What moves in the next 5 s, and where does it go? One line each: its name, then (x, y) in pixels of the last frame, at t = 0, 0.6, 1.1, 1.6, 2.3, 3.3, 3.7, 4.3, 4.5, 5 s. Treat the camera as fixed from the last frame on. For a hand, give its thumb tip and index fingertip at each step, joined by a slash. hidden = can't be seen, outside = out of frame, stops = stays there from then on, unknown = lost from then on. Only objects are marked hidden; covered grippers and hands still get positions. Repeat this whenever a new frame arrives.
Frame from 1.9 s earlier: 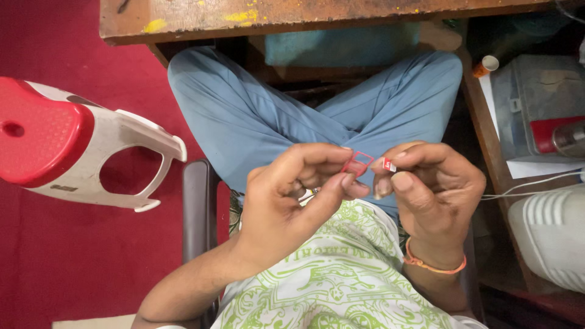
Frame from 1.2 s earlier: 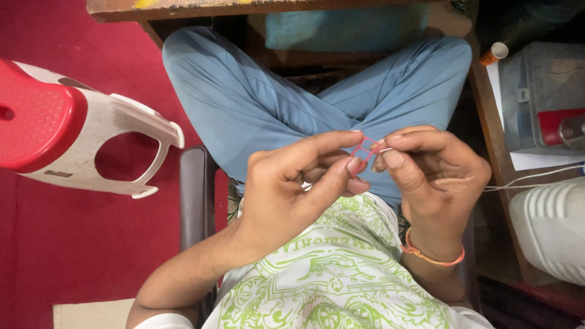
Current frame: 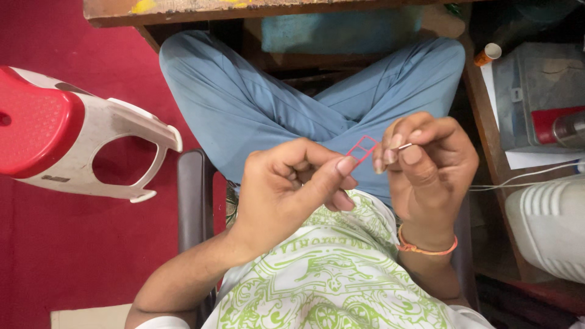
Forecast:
red SIM tray: (360, 152) (360, 155) (360, 159) (329, 148) hidden (298, 177) (306, 173) (305, 167) (301, 166) (300, 168)
red and white SIM card: (405, 146) (371, 145) (367, 149) hidden hidden (307, 180) (310, 170) (307, 164) stops
left hand: (342, 166)/(346, 173) (353, 168)/(349, 168) (352, 169)/(351, 169) (328, 154)/(327, 153) (304, 181)/(306, 184) (298, 181)/(295, 161) (303, 181)/(295, 166) (304, 178)/(304, 154) (301, 175)/(305, 158) (298, 169)/(301, 170)
right hand: (410, 151)/(412, 147) (374, 149)/(370, 135) (375, 151)/(369, 144) (341, 151)/(333, 145) (333, 164)/(341, 132) (317, 182)/(301, 175) (319, 171)/(310, 166) (316, 165)/(310, 164) (312, 166)/(307, 163) (308, 171)/(307, 168)

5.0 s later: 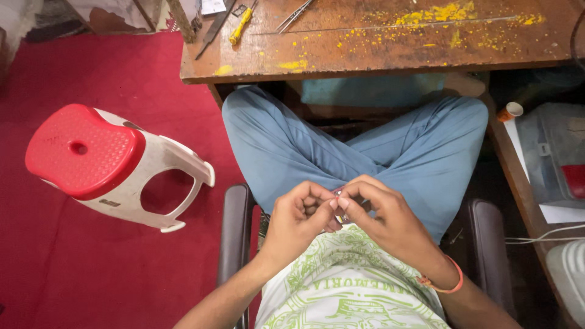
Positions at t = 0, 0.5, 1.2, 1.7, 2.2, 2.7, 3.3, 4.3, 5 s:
red SIM tray: (335, 200) (344, 216) hidden hidden (343, 212) (333, 200) (332, 202) (347, 205) (350, 208)
red and white SIM card: (339, 194) hidden hidden hidden (348, 211) (345, 206) (341, 201) (350, 202) (352, 204)
left hand: (333, 201)/(335, 202) (339, 214)/(340, 215) (341, 216)/(349, 209) (340, 221)/(343, 203) (342, 216)/(340, 207) (326, 204)/(329, 199) (320, 202)/(324, 197) (338, 210)/(339, 202) (342, 213)/(342, 205)
right hand: (343, 202)/(341, 200) (347, 220)/(347, 226) (347, 218)/(346, 227) (352, 219)/(352, 224) (357, 209)/(352, 211) (365, 193)/(352, 196) (359, 206)/(352, 180) (360, 204)/(352, 195) (361, 204)/(354, 200)

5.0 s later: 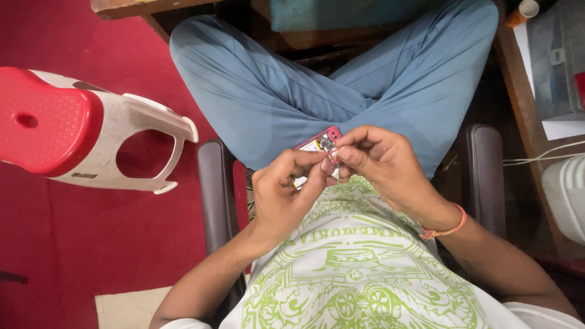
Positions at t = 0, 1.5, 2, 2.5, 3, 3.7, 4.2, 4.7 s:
red SIM tray: (332, 157) (340, 167) (336, 164) (322, 155) (320, 152) (312, 176) (312, 182) (301, 191)
red and white SIM card: (335, 152) (347, 162) (338, 161) (331, 152) (330, 149) (325, 172) (324, 177) (314, 186)
red smartphone without back cover: (314, 155) (314, 155) (314, 155) (314, 155) (317, 155) (419, 162) (356, 196) (336, 219)
left hand: (322, 164)/(322, 155) (328, 185)/(326, 178) (323, 172)/(324, 164) (308, 161)/(309, 156) (305, 158)/(306, 154) (294, 186)/(292, 178) (292, 195)/(290, 183) (279, 201)/(277, 195)
right hand: (345, 151)/(338, 148) (352, 165)/(345, 160) (352, 154)/(346, 158) (340, 140)/(345, 132) (332, 161)/(351, 147) (421, 114)/(395, 111) (382, 155)/(370, 133) (356, 248)/(330, 205)

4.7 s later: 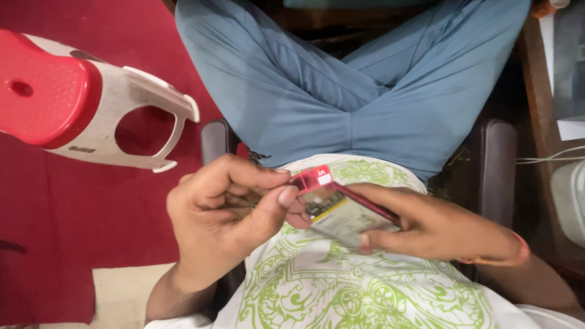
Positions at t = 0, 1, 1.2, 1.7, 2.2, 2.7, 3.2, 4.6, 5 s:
red SIM tray: (309, 180) (302, 178) (321, 184) (349, 178) (351, 185) (382, 205) (379, 202) (363, 182) (344, 156)
red and white SIM card: (324, 175) (314, 174) (334, 182) (362, 175) (366, 183) (396, 202) (393, 200) (374, 182) (354, 157)
red smartphone without back cover: (352, 215) (389, 169) (435, 152) (413, 140) (421, 119) (432, 110) (440, 106) (491, 102) (467, 86)
left hand: (284, 190)/(282, 183) (275, 187)/(275, 179) (296, 190)/(297, 181) (325, 189)/(330, 176) (327, 203)/(332, 182) (360, 220)/(362, 203) (356, 217)/(359, 201) (343, 184)/(349, 176) (339, 157)/(345, 147)
right hand: (361, 242)/(335, 195) (434, 177)/(440, 144) (447, 129)/(445, 103) (403, 111)/(387, 89) (429, 124)/(430, 54) (437, 110)/(426, 70) (428, 109)/(425, 66) (427, 105)/(455, 53) (417, 83)/(426, 51)

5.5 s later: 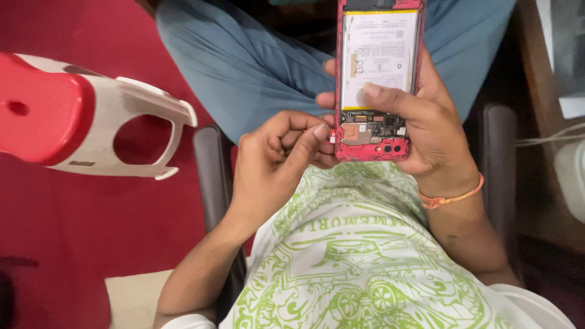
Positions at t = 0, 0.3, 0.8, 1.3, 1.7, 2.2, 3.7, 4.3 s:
red SIM tray: (324, 136) (335, 148) (326, 147) (325, 150) (330, 150) (325, 153) (320, 139) (322, 137)
red and white SIM card: (333, 137) (344, 148) (342, 150) (344, 152) (346, 153) (342, 153) (334, 142) hidden
red smartphone without back cover: (378, 64) (399, 70) (401, 77) (393, 76) (393, 78) (389, 78) (389, 71) (384, 72)
left hand: (318, 130)/(328, 127) (331, 142)/(337, 141) (335, 145)/(344, 142) (333, 147)/(342, 151) (336, 149)/(349, 149) (332, 149)/(338, 154) (322, 134)/(333, 142) (326, 133)/(333, 142)
right hand: (369, 89)/(374, 17) (386, 95)/(401, 9) (388, 99)/(410, 22) (378, 102)/(398, 23) (386, 103)/(397, 28) (381, 102)/(390, 22) (373, 100)/(408, 10) (368, 94)/(391, 20)

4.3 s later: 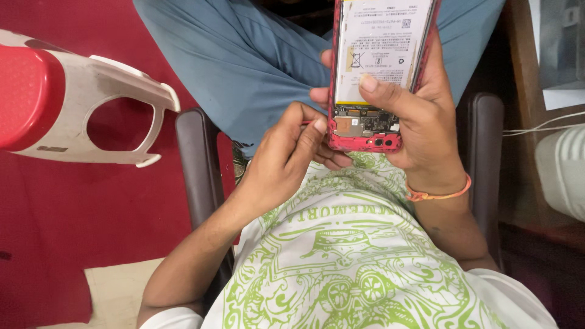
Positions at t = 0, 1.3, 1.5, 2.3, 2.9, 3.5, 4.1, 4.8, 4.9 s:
red SIM tray: (314, 124) hidden hidden (313, 99) (302, 107) (300, 105) (300, 119) (296, 118) (294, 117)
red and white SIM card: hidden hidden hidden (314, 100) (298, 93) (293, 92) (282, 107) (276, 113) (273, 112)
red smartphone without back cover: (380, 55) (370, 46) (363, 47) (421, 42) (370, 51) (367, 50) (460, 108) (445, 141) (445, 144)
left hand: (318, 120)/(325, 130) (308, 119)/(315, 122) (307, 120)/(315, 127) (303, 103)/(320, 98) (288, 96)/(297, 97) (285, 95)/(297, 104) (271, 114)/(286, 116) (268, 118)/(267, 126) (268, 120)/(265, 128)
right hand: (363, 78)/outside (352, 111)/(371, 34) (346, 112)/(364, 52) (408, 95)/(417, 33) (378, 91)/(360, 61) (380, 89)/(362, 64) (420, 121)/(419, 104) (434, 135)/(412, 122) (430, 139)/(411, 123)

